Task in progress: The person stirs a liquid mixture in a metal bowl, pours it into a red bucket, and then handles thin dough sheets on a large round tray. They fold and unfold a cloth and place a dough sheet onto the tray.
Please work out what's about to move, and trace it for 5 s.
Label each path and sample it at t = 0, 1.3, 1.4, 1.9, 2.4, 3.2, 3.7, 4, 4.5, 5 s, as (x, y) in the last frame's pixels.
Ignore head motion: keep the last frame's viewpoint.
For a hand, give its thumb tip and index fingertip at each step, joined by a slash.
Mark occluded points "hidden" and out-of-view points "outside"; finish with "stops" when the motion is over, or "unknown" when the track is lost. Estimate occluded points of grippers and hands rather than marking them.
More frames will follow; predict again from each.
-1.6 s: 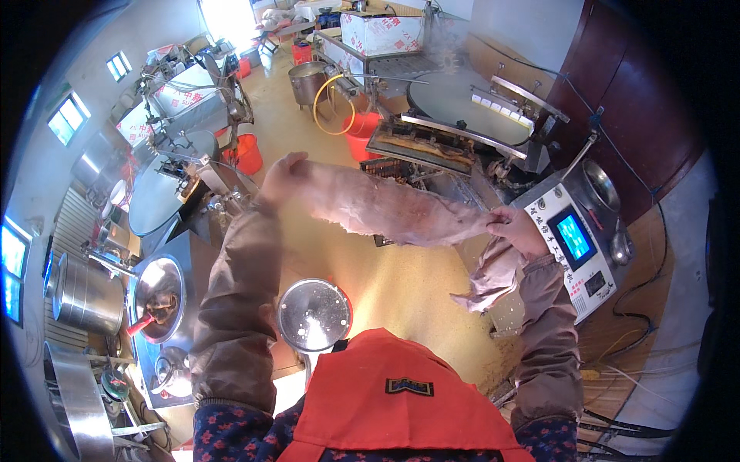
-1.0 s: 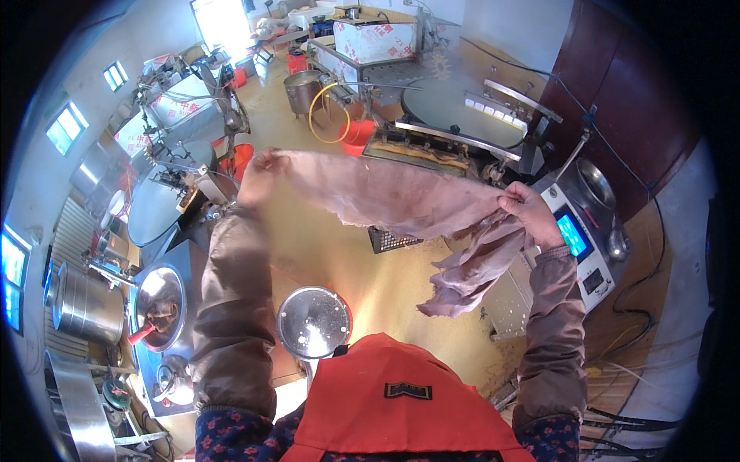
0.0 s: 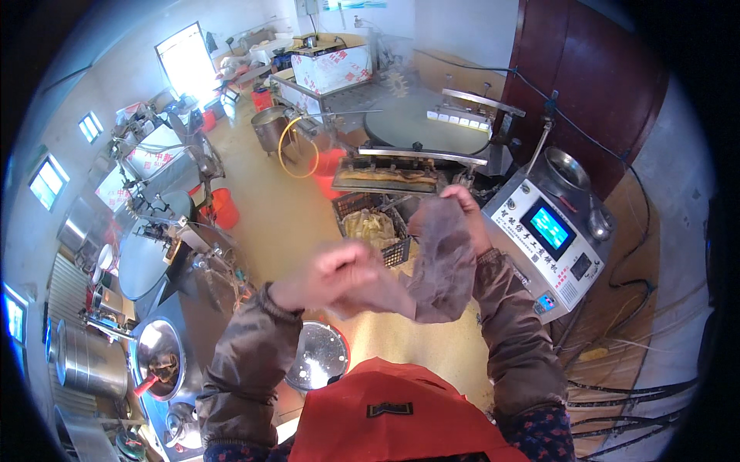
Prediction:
pinkish-brown cloth: (422, 283) (346, 237) (342, 249) (338, 263) (355, 291) (321, 281) (360, 270) (379, 288) (378, 310) (351, 310)
pinkish-brown cloth: hidden (457, 297) (450, 308) (403, 314) (404, 306) (409, 312) (384, 350) (391, 350) (402, 349) (402, 337)
left hand: (375, 275)/(378, 264) (330, 212)/(332, 202) (329, 217)/(332, 208) (302, 220)/(302, 217) (345, 261)/(332, 234) (313, 279)/(322, 260) (386, 308)/(386, 281) (370, 290)/(357, 262) (368, 308)/(376, 301) (358, 297)/(372, 286)
right hand: (439, 212)/(443, 200) (422, 258)/(398, 225) (419, 271)/(392, 242) (391, 279)/(394, 269) (368, 241)/(378, 260) (386, 283)/(383, 281) (367, 306)/(358, 285) (376, 307)/(368, 287) (370, 317)/(366, 305) (364, 310)/(365, 303)

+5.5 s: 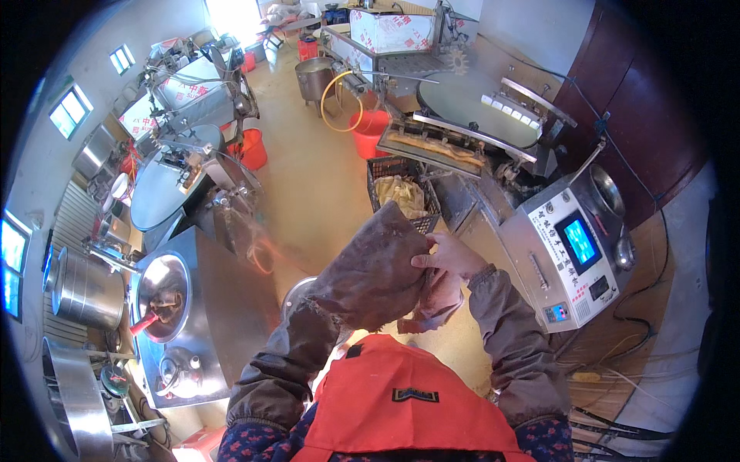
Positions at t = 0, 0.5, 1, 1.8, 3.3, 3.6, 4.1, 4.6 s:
pinkish-brown cloth: (372, 271) (373, 275) (381, 271) (389, 265) stops
pinkish-brown cloth: (437, 300) (432, 303) (431, 301) (442, 304) (411, 323) (401, 321) (388, 322) (385, 321)
left hand: (355, 242)/(383, 241) (327, 234)/(357, 236) (344, 267)/(337, 247) (358, 272)/(350, 255) (394, 265)/(410, 250) (389, 268)/(405, 259) (383, 279)/(391, 259) (371, 301)/(389, 275)
right hand: (413, 264)/(417, 240) (418, 261)/(414, 241) (427, 258)/(419, 236) (431, 269)/(423, 248) (410, 281)/(418, 266) (404, 288)/(410, 265) (395, 281)/(392, 264) (383, 285)/(387, 259)

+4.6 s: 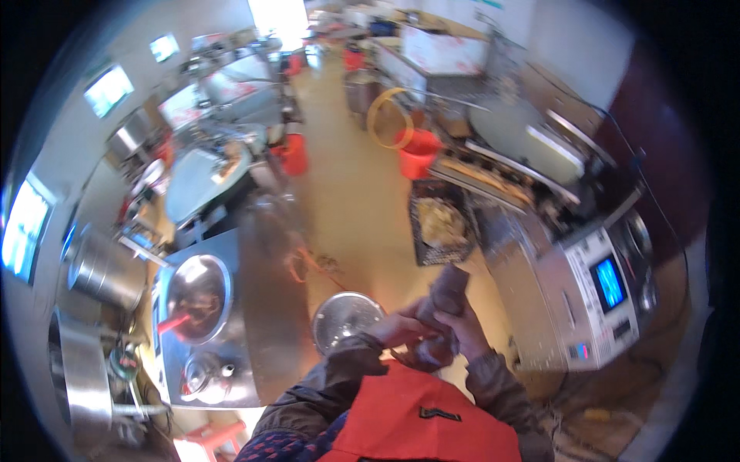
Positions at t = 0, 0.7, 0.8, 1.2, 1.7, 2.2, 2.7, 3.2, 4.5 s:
pinkish-brown cloth: (446, 296) (436, 309) (445, 306) (492, 313) (590, 306) (655, 352) (662, 320) (644, 289) (647, 287)
pinkish-brown cloth: (434, 350) (447, 362) (450, 363) (485, 370) (569, 348) (571, 301) (551, 278) (548, 296) (553, 290)
left hand: (424, 330)/(441, 306) (424, 294)/(432, 282) (432, 295)/(439, 284) (479, 295)/(486, 289) (569, 356)/(574, 333) (565, 279)/(566, 278) (544, 264)/(547, 261) (541, 276)/(540, 262) (547, 280)/(546, 258)
right hand: (437, 315)/(442, 289) (441, 329)/(447, 312) (449, 329)/(450, 323) (495, 334)/(493, 330) (587, 323)/(581, 317) (649, 362)/(650, 361) (660, 330)/(667, 326) (646, 298)/(648, 286) (648, 297)/(651, 289)

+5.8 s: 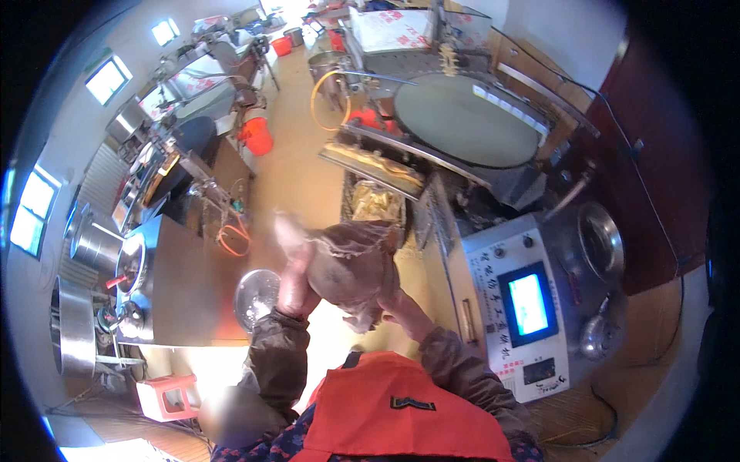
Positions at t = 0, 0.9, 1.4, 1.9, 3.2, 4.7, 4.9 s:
pinkish-brown cloth: (353, 268) (301, 264) (307, 283) (315, 287) (343, 280) (356, 288) (351, 281)
left hand: (307, 246)/(322, 240) (258, 302)/(257, 288) (228, 288)/(235, 287) (236, 289)/(238, 289) (351, 320)/(342, 295) (293, 290)/(305, 289) (272, 292)/(283, 284)
right hand: (385, 300)/(383, 292) (369, 220)/(360, 221) (376, 221)/(374, 214) (395, 240)/(392, 241) (369, 262)/(341, 267) (432, 225)/(417, 231) (431, 231)/(423, 233)

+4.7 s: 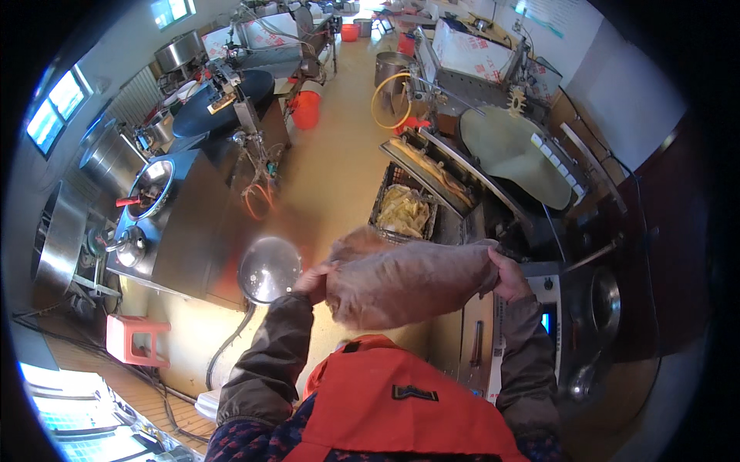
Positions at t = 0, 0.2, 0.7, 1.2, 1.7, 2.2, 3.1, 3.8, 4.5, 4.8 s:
pinkish-brown cloth: (405, 281) (406, 273) (386, 267) (377, 270) (382, 253) (391, 249) (439, 277) (437, 288) (364, 271) (370, 279)
left hand: (338, 266)/(346, 269) (320, 262)/(331, 257) (310, 245)/(313, 242) (288, 233)/(284, 224) (297, 228)/(299, 217) (312, 216)/(311, 211) (407, 345)/(412, 339) (417, 283)/(412, 247) (351, 256)/(356, 240) (343, 244)/(343, 230)
right hand: (491, 244)/(475, 245) (487, 249)/(479, 248) (477, 265)/(474, 262) (471, 264)/(464, 254) (472, 258)/(473, 241) (492, 247)/(486, 239) (450, 268)/(446, 263) (417, 263)/(419, 243) (429, 242)/(431, 227) (418, 248)/(401, 243)

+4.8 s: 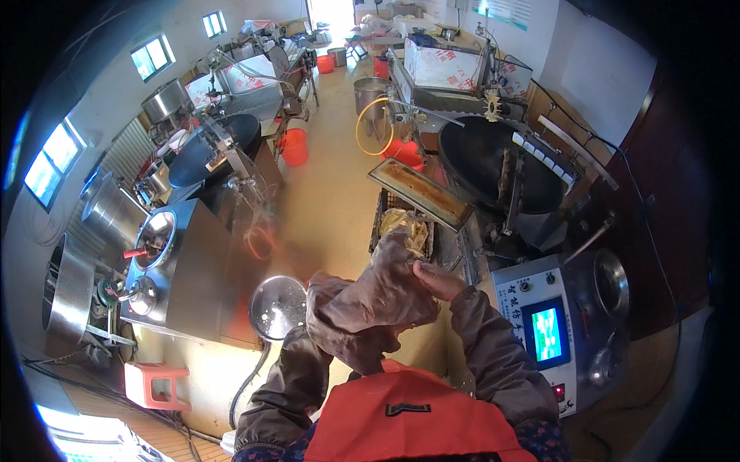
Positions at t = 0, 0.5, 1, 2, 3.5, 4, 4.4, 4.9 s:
pinkish-brown cloth: (372, 303) (372, 310) (386, 319) (376, 307) (374, 305) (373, 288) (386, 269) (413, 262)
left hand: (342, 274)/(341, 261) (329, 286)/(340, 279) (336, 305)/(328, 290) (316, 301)/(322, 298) (324, 297)/(321, 284) (320, 297)/(313, 288) (362, 304)/(362, 294) (413, 323)/(407, 306)
right hand: (412, 268)/(396, 265) (411, 278)/(402, 261) (415, 286)/(405, 282) (414, 280)/(413, 280) (426, 274)/(418, 265) (426, 262)/(424, 252) (425, 227)/(424, 219) (420, 226)/(407, 223)

